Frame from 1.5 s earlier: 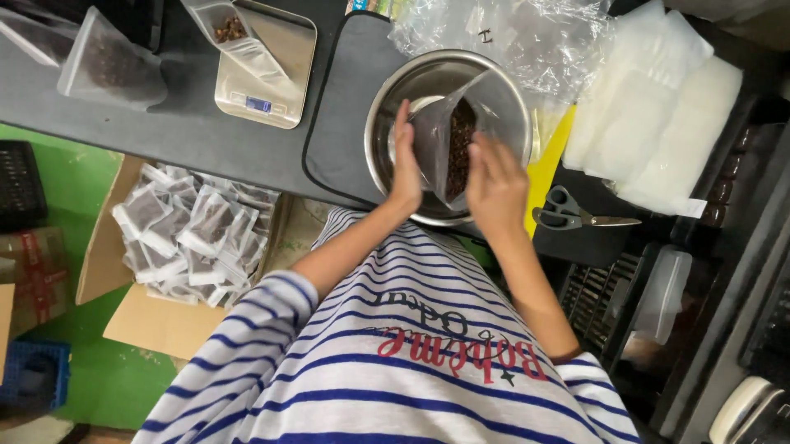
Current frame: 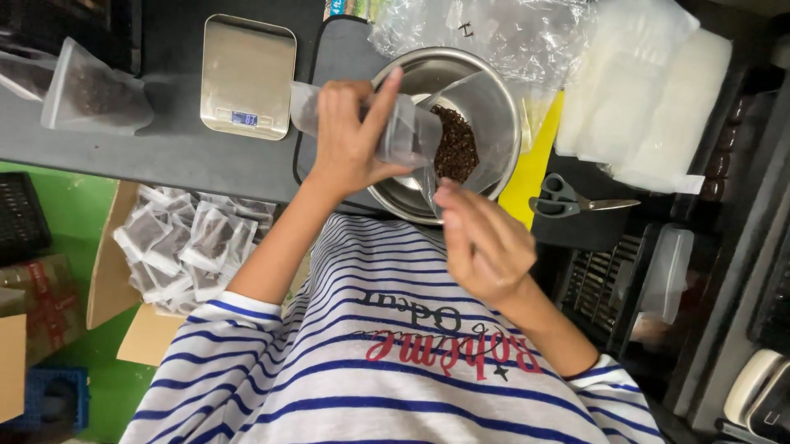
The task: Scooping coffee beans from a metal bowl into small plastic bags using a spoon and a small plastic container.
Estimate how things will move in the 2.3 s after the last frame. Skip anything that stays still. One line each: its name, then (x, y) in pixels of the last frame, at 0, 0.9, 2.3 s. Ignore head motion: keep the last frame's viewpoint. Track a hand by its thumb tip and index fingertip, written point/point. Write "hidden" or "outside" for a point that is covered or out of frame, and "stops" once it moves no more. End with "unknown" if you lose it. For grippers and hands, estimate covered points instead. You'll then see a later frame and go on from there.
small clear pouch with coffee beans: (364, 123) (339, 83) (217, 45)
metal spoon: (430, 187) (556, 166) (539, 167)
large clear bag of coffee beans: (463, 138) (463, 138) (445, 140)
left hand: (420, 168)/(389, 74) (377, 122)/(324, 24) (392, 135)/(411, 163)
right hand: (458, 208)/(452, 190) (597, 217)/(589, 194) (590, 165)/(566, 169)

